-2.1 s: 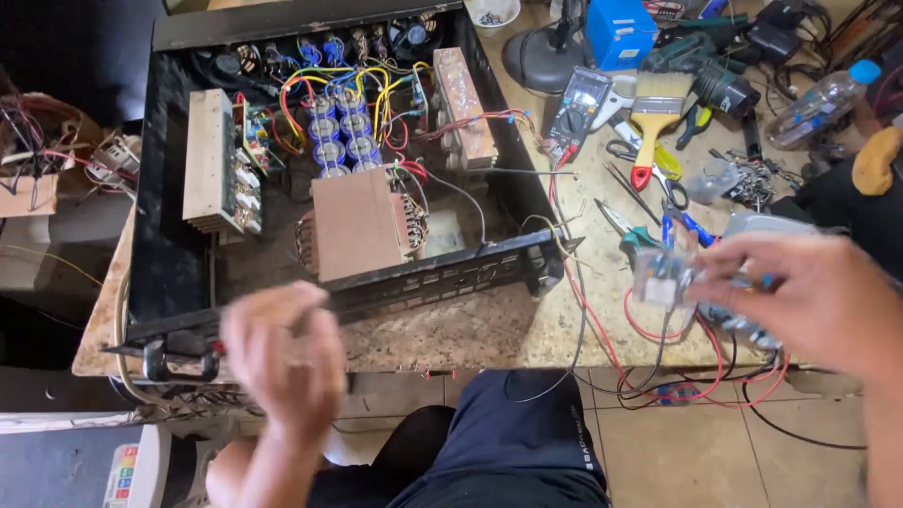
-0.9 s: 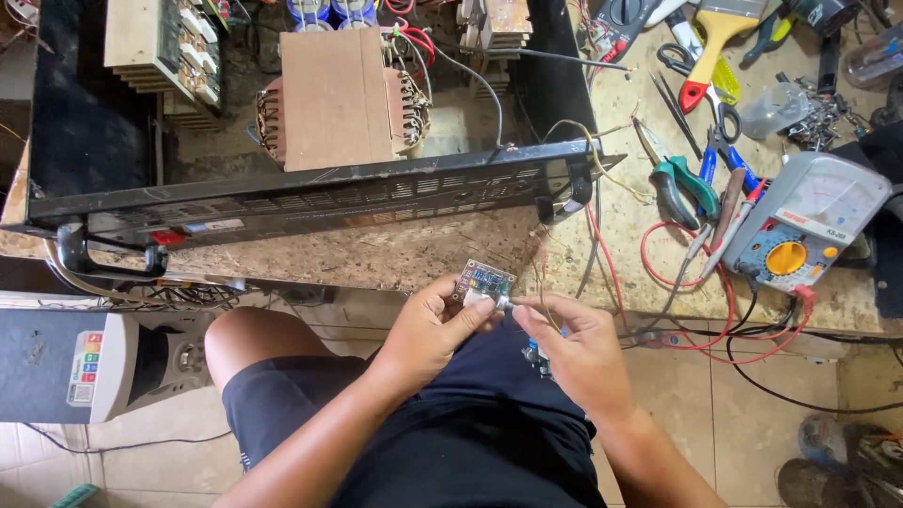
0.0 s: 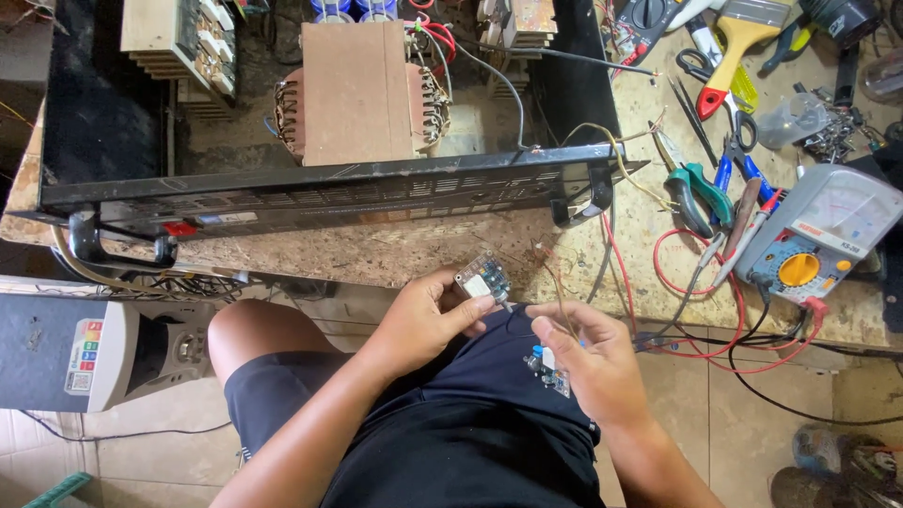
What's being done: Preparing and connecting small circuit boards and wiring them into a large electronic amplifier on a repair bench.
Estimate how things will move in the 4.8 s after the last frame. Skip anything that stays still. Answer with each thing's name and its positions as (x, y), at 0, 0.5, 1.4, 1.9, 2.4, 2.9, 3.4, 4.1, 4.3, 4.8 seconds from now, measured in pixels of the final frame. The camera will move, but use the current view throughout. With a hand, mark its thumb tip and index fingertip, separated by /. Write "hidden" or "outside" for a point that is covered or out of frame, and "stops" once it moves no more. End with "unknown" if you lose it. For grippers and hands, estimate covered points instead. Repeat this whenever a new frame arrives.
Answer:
small circuit board with knob shaft: (484, 279) (502, 256) (502, 256) (502, 256) (502, 256) (502, 253) (514, 255) (524, 245) (532, 238) (509, 239)
small circuit board with attached wires: (549, 368) (593, 336) hidden hidden (478, 258) (436, 238) (426, 221) (370, 210) (449, 231) (483, 225)
large black open amplifier: (327, 116) (327, 116) (329, 7) (349, 47) stops
left hand: (491, 304)/(485, 301) (478, 268)/(443, 247) (121, 199)/(111, 189) (169, 143)/(82, 133) (496, 282)/(479, 219) (426, 246)/(445, 224) (454, 237)/(427, 206) (396, 220)/(363, 200) (481, 233)/(442, 203) (507, 215)/(489, 204)
right hand: (537, 324)/(528, 315) (607, 252)/(612, 223) (584, 170)/(605, 169) (614, 106)/(620, 128) (474, 123)/(432, 134) (475, 299)/(490, 223) (507, 284)/(522, 235) (537, 255)/(547, 236) (549, 236)/(550, 219) (529, 244)/(525, 226)

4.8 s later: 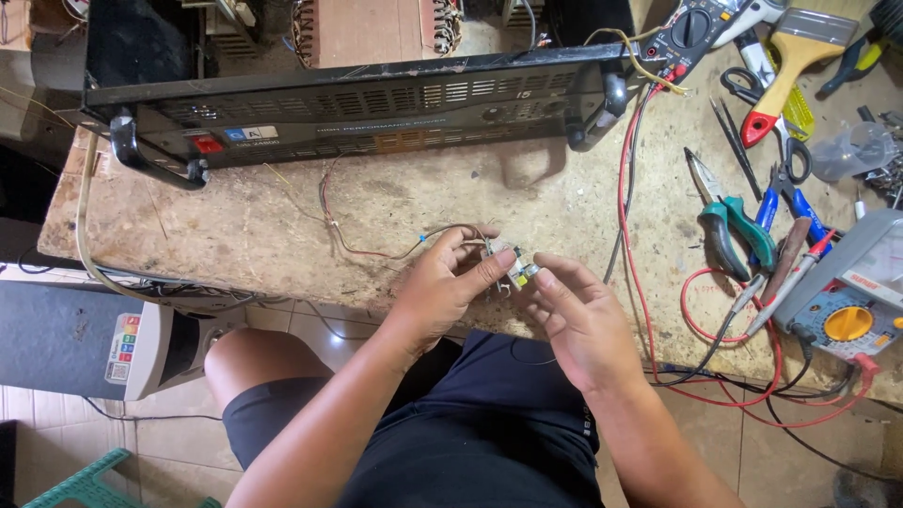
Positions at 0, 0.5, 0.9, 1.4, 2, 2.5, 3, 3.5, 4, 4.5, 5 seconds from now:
small circuit board with knob shaft: (519, 268) (511, 266) (516, 264) (515, 265) (521, 273) (518, 272) (518, 269) (518, 263) (527, 260) (522, 267) (533, 256)
left hand: (512, 252)/(497, 234) (513, 292)/(495, 236) (523, 277)/(490, 230) (523, 281)/(493, 234) (522, 250)/(498, 235) (520, 251)/(496, 239) (509, 256)/(494, 233) (519, 260)/(501, 237) (506, 238)/(495, 242) (530, 291)/(488, 236) (532, 279)/(484, 228)
right hand: (537, 277)/(535, 257) (516, 301)/(523, 272) (526, 288)/(526, 262) (518, 304)/(525, 266) (521, 302)/(532, 258) (523, 298)/(531, 262) (517, 307)/(529, 271) (514, 310)/(536, 275) (509, 311)/(543, 255) (524, 302)/(538, 268) (548, 283)/(547, 272)

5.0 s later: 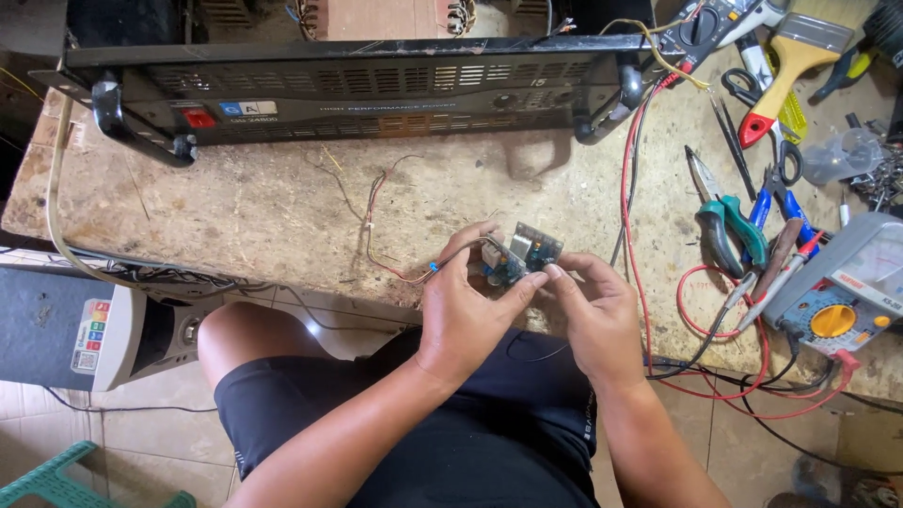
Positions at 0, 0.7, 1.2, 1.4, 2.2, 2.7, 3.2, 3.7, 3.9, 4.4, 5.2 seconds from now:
small circuit board with attached wires: (501, 261) (500, 262) (493, 267) (494, 269) (493, 261) (489, 260) (486, 265) (485, 265) (488, 264) (484, 265) (479, 260)
left hand: (542, 272)/(494, 218) (539, 274)/(489, 218) (537, 276)/(497, 225) (534, 277)/(502, 224) (525, 275)/(495, 223) (524, 273)/(494, 223) (519, 273)/(492, 225) (522, 274)/(495, 227) (523, 277)/(497, 230) (524, 277)/(494, 224) (512, 271)/(483, 228)
right hand: (552, 276)/(552, 265) (550, 270)/(547, 261) (536, 280)/(537, 264) (525, 280)/(534, 240) (530, 277)/(536, 243) stops

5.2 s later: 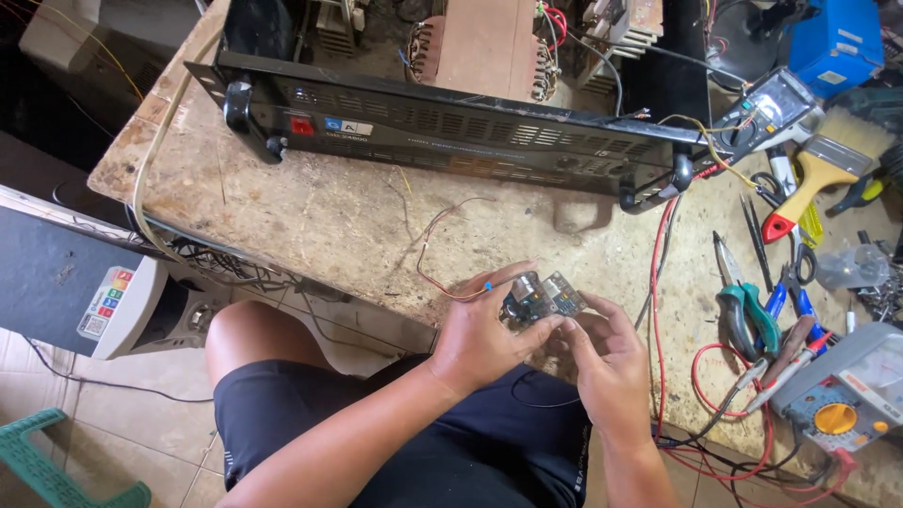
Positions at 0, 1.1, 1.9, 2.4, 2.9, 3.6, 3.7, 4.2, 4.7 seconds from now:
small circuit board with knob shaft: (560, 295) (566, 294) (612, 302) (648, 299) (555, 314) (534, 311) (531, 305) stops
small circuit board with attached wires: (525, 299) (528, 302) (560, 292) (571, 293) stops
left hand: (554, 314)/(533, 271) (556, 325)/(535, 277) (590, 312)/(551, 270) (574, 305)/(555, 270) (524, 354)/(533, 276) (529, 342)/(538, 281) (533, 340)/(522, 273) (533, 336)/(514, 265) (534, 337)/(509, 262)
right hand: (565, 323)/(576, 295) (563, 322)/(583, 293) (610, 323)/(634, 303) (646, 319)/(671, 298) (557, 333)/(571, 295) (532, 329)/(545, 289) (532, 326)/(546, 285) (537, 320)/(545, 291) (579, 301)/(608, 277)

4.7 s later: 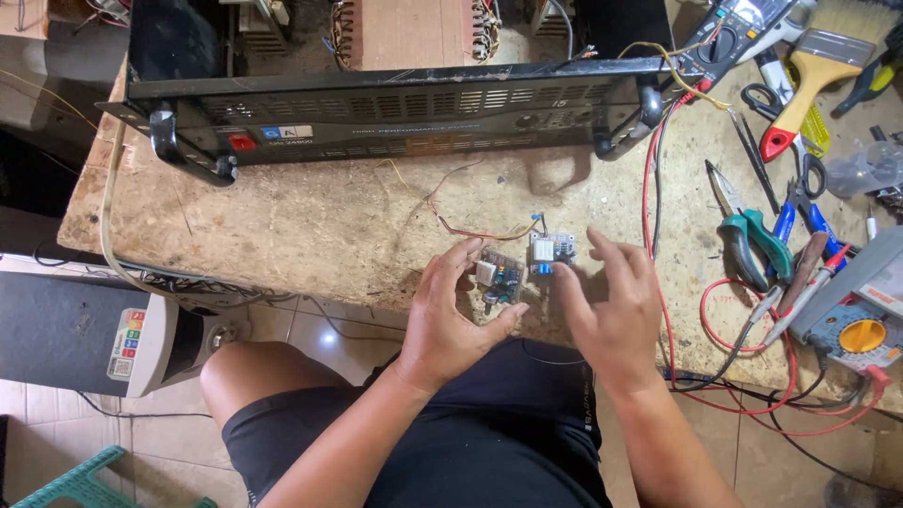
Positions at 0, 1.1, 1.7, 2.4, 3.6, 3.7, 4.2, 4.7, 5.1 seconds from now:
small circuit board with knob shaft: (497, 278) (491, 289) (490, 257) (491, 251) stops
small circuit board with attached wires: (552, 251) (555, 259) (564, 260) (566, 259) (628, 203) (630, 116) (547, 12) hidden hidden
left hand: (519, 309)/(478, 238) (521, 310)/(480, 233) (502, 279)/(485, 232) (505, 273)/(486, 220) (354, 112)/(334, 80) outside outside outside outside
right hand: (562, 262)/(589, 231) (525, 279)/(569, 235) (548, 273)/(576, 233) (557, 263)/(572, 231) (618, 223)/(649, 170) (613, 115)/(640, 79) outside (518, 48)/(518, 43) (518, 56)/(517, 54)

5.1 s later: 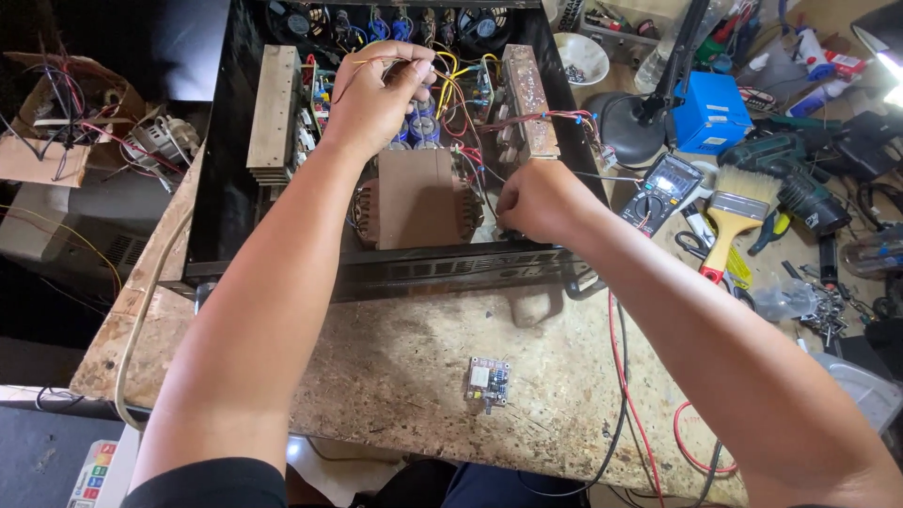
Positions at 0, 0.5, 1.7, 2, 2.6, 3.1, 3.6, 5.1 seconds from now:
left hand: (423, 64)/(434, 59) (404, 60)/(413, 58) (428, 89)/(417, 79) (431, 99)/(415, 88) (428, 101)/(414, 86) (431, 95)/(419, 86) (426, 93)/(424, 83) (424, 91)/(417, 85)

